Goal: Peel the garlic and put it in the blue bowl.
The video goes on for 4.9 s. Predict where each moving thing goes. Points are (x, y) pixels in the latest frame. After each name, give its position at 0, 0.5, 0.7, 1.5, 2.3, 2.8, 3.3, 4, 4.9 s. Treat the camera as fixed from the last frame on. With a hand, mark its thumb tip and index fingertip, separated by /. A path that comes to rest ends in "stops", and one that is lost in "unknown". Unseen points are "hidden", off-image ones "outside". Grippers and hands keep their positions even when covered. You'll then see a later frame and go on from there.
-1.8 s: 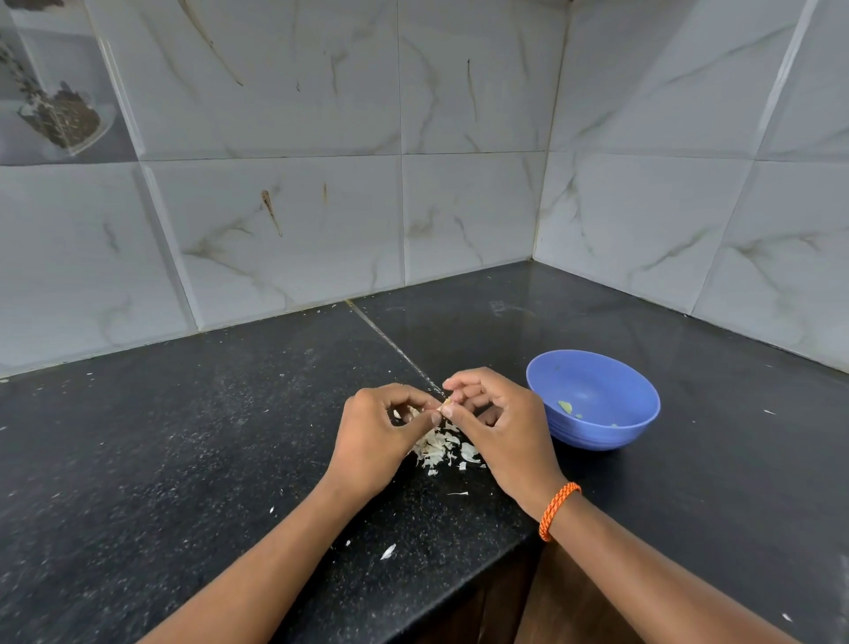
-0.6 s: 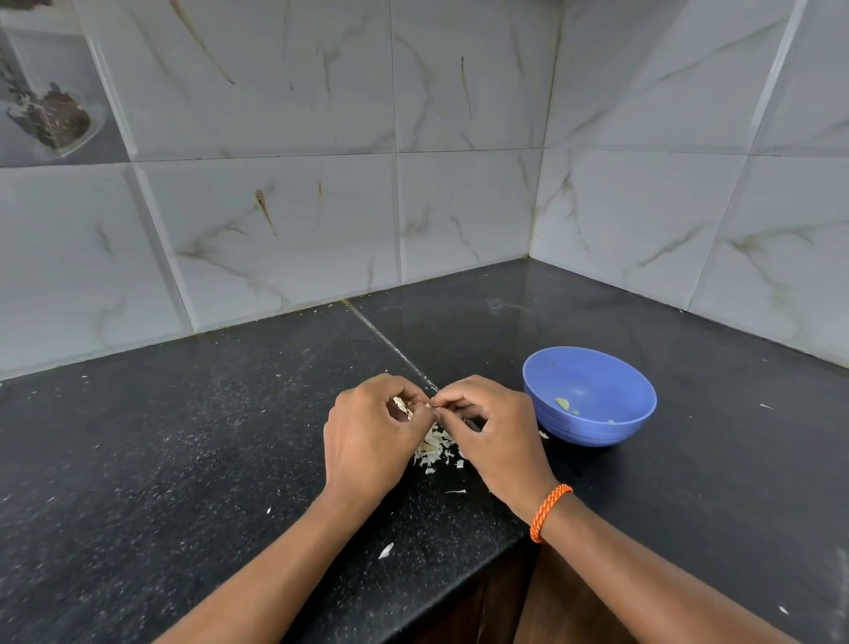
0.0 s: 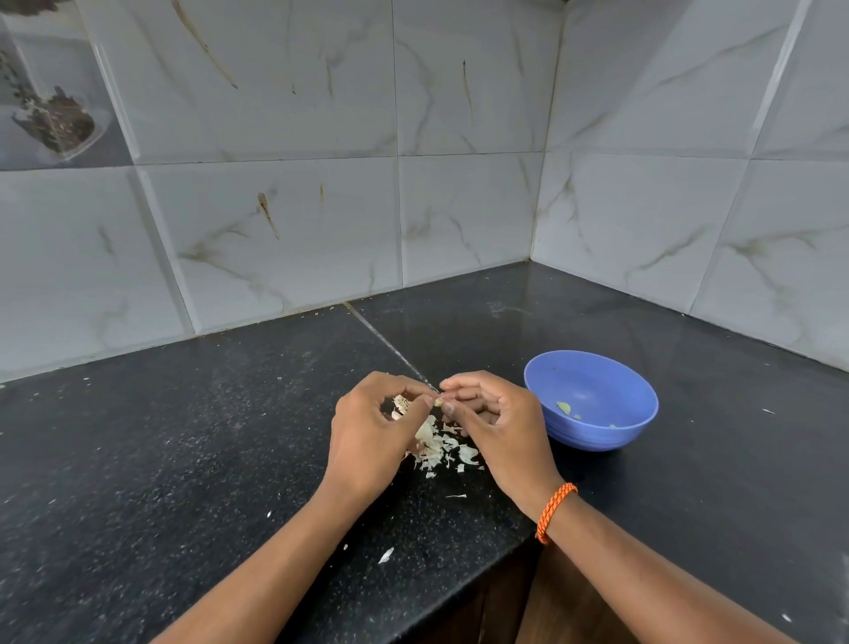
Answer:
left hand: (429, 395)/(435, 398) (422, 389)/(429, 408) (427, 395)/(433, 404) (435, 403)/(439, 404) (439, 407)/(443, 403) (442, 407)/(439, 413) (440, 396)/(446, 403) (430, 389)/(437, 401) (435, 397)/(439, 396)
right hand: (447, 404)/(446, 386) (443, 409)/(442, 384) (442, 412)/(441, 383) (447, 405)/(443, 376) (446, 404)/(475, 393) (450, 405)/(486, 396) (456, 396)/(490, 387) (455, 395)/(468, 377) (441, 397)/(466, 367)

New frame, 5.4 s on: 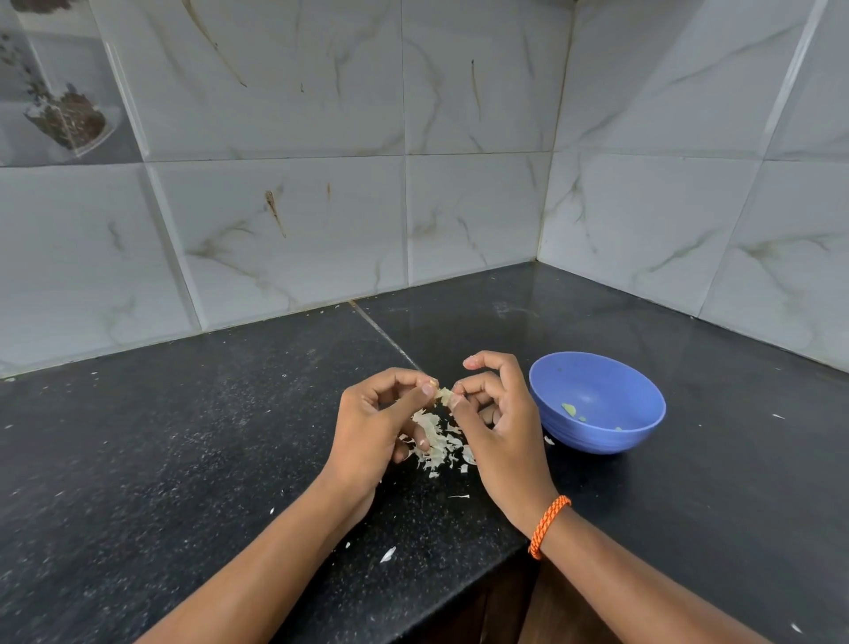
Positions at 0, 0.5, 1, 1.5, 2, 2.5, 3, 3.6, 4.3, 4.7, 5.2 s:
small garlic clove: (444, 394) (430, 384) (429, 392) (439, 403) (513, 359) hidden hidden hidden hidden hidden hidden
left hand: (430, 387)/(432, 393) (424, 384)/(426, 391) (424, 390)/(422, 392) (442, 405)/(430, 398) (418, 397)/(425, 393) (405, 398)/(418, 397) (400, 417)/(414, 407) (388, 391)/(392, 394) (407, 392)/(407, 387) (413, 387)/(409, 393) (397, 392)/(411, 383)
right hand: (454, 397)/(467, 368) (452, 398)/(439, 397) (443, 419)/(457, 363) (452, 401)/(463, 353) (517, 347)/(523, 308) (556, 338)/(551, 331) (428, 403)/(428, 406) (425, 389)/(420, 397) (426, 389)/(416, 384) (431, 382)/(427, 381) (444, 397)/(436, 399)

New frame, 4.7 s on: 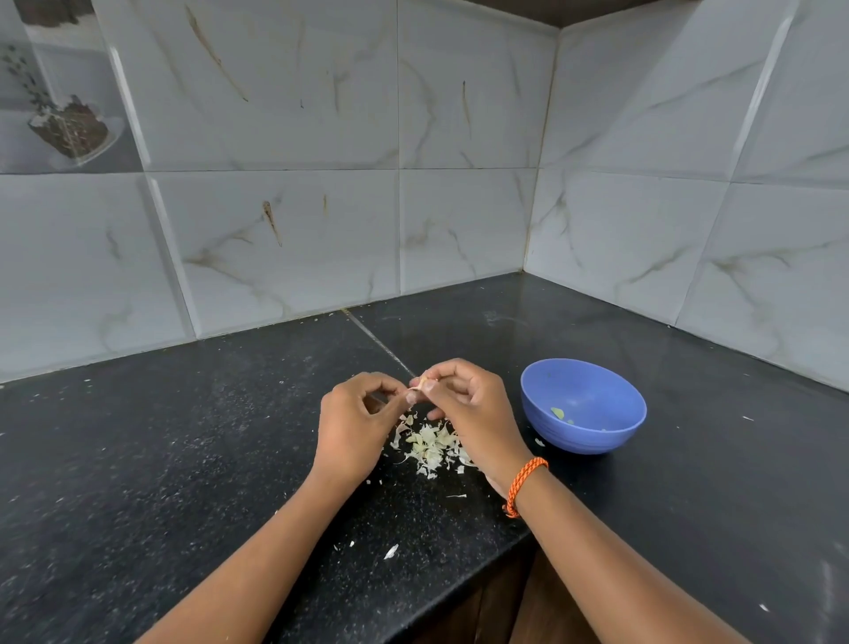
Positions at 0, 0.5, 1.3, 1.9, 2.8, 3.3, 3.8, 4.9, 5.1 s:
small garlic clove: (417, 389) hidden hidden hidden (438, 401) (441, 399) (440, 394) (482, 368) (524, 370)
left hand: (412, 392)/(408, 398) (396, 397)/(409, 389) (397, 402)/(412, 396) (395, 401)/(410, 391) (439, 402)/(436, 402) (431, 400)/(443, 404) (428, 394)/(431, 398) (420, 407)/(417, 406) (412, 406)/(411, 408)
right hand: (430, 388)/(426, 386) (440, 402)/(433, 404) (439, 407)/(438, 414) (443, 401)/(428, 410) (449, 398)/(446, 397) (452, 390)/(444, 400) (458, 389)/(443, 394) (484, 366)/(481, 341) (532, 361)/(529, 351)

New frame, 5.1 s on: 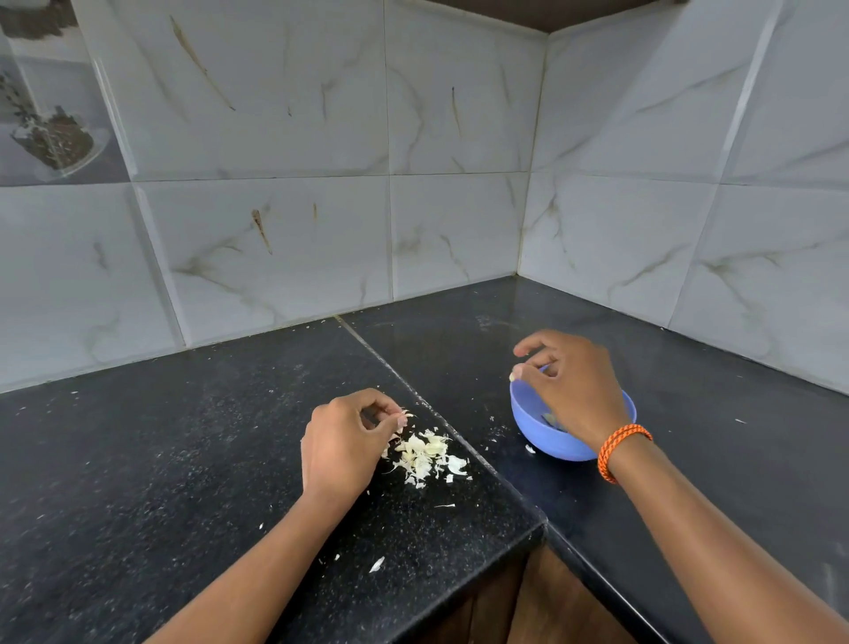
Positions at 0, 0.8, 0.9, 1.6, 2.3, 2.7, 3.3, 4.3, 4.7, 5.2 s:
small papery garlic piece: hidden hidden hidden (385, 408) (428, 412) (426, 418) (422, 407) hidden hidden hidden
left hand: (401, 414)/(399, 416) (376, 387)/(387, 407) (364, 393)/(378, 406) (366, 406)/(380, 400) (428, 416)/(426, 406) (420, 413)/(423, 415) (419, 411)/(418, 403) (392, 429)/(379, 433) (378, 401)/(374, 410) (380, 398)/(376, 389)
right hand: (521, 366)/(517, 357) (497, 358)/(489, 359) (452, 375)/(445, 378) (398, 399)/(393, 406) (435, 410)/(435, 404) (438, 414)/(423, 387) (431, 408)/(425, 395) (443, 416)/(435, 423) (419, 447)/(421, 432) (420, 423)/(400, 412)

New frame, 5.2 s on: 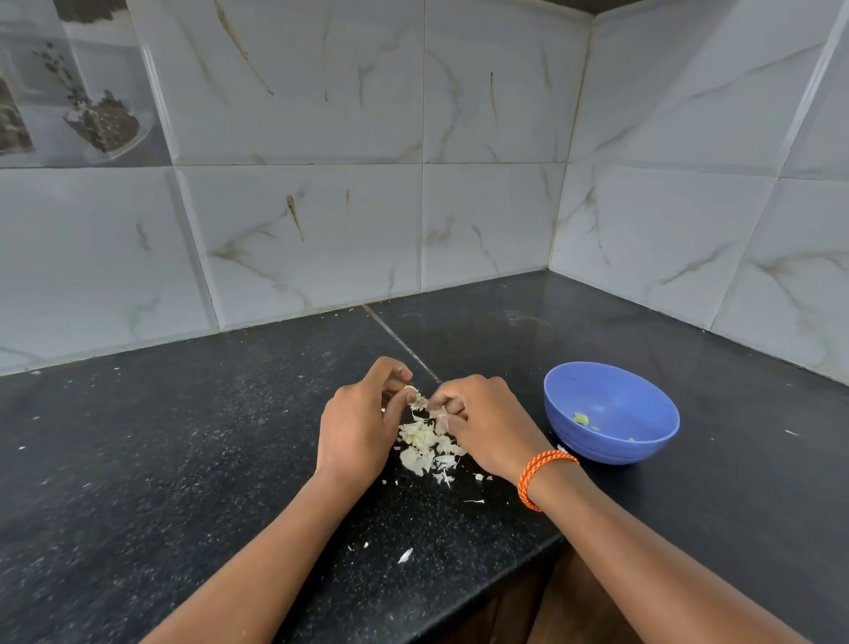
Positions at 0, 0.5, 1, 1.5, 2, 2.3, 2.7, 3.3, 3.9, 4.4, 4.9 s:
pale garlic clove: hidden hidden hidden hidden hidden (420, 400) (449, 416) (430, 391) (432, 393) (446, 410) (445, 415)
left hand: (409, 389)/(406, 380) (428, 397)/(424, 398) (390, 412)/(409, 406) (386, 409)/(409, 410) (386, 407)/(408, 408) (410, 384)/(420, 389) (449, 415)/(440, 419) (428, 394)/(419, 402) (427, 397)/(423, 405) (441, 408)/(441, 404) (436, 413)/(437, 415)
right hand: (449, 416)/(429, 405) (449, 412)/(443, 412) (434, 418)/(429, 427) (422, 418)/(415, 423) (417, 424)/(418, 428) (430, 400)/(430, 405) (453, 418)/(452, 415) (445, 419)/(444, 413) (462, 423)/(444, 406) (455, 413)/(451, 406) (456, 420)/(455, 414)

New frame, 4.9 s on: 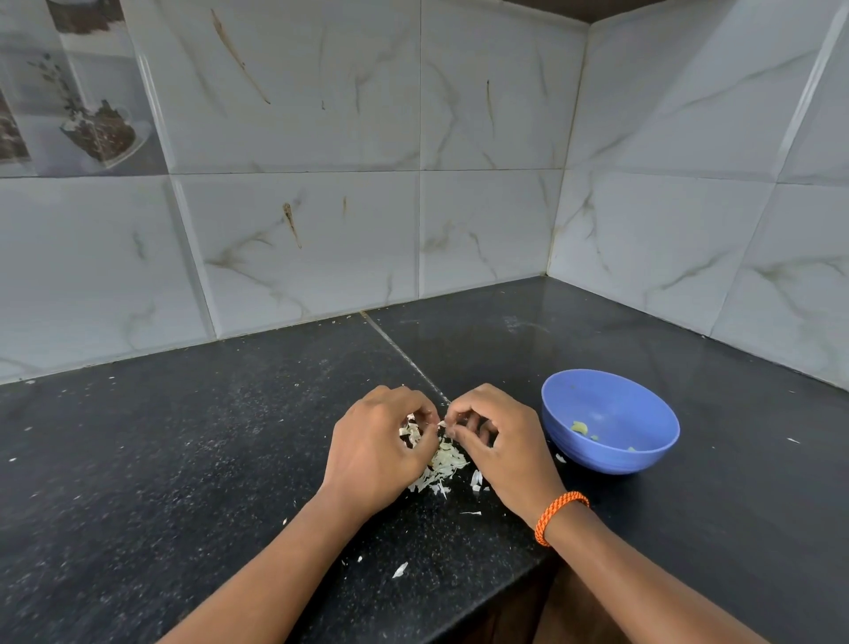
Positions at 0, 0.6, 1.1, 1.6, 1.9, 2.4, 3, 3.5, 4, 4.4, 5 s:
pale garlic clove: (442, 425) (445, 418) (443, 416) (442, 413) (444, 408) (451, 410) (456, 405) (455, 420) (459, 415) (467, 413) (447, 418)
left hand: (432, 422)/(433, 424) (434, 417)/(437, 417) (436, 413)/(436, 417) (438, 410)/(442, 418) (436, 410)/(443, 410) (447, 413)/(444, 414) (429, 415)/(433, 408) (410, 409)/(426, 412) (411, 416)/(427, 417) (411, 413)/(428, 416) (451, 425)/(445, 414)
right hand: (453, 429)/(451, 424) (453, 422)/(449, 417) (448, 421)/(444, 411) (450, 418)/(444, 412) (453, 411)/(448, 403) (462, 410)/(455, 404) (466, 404)/(453, 400) (461, 419)/(449, 415) (462, 404)/(450, 416) (478, 397)/(466, 407) (461, 413)/(449, 408)

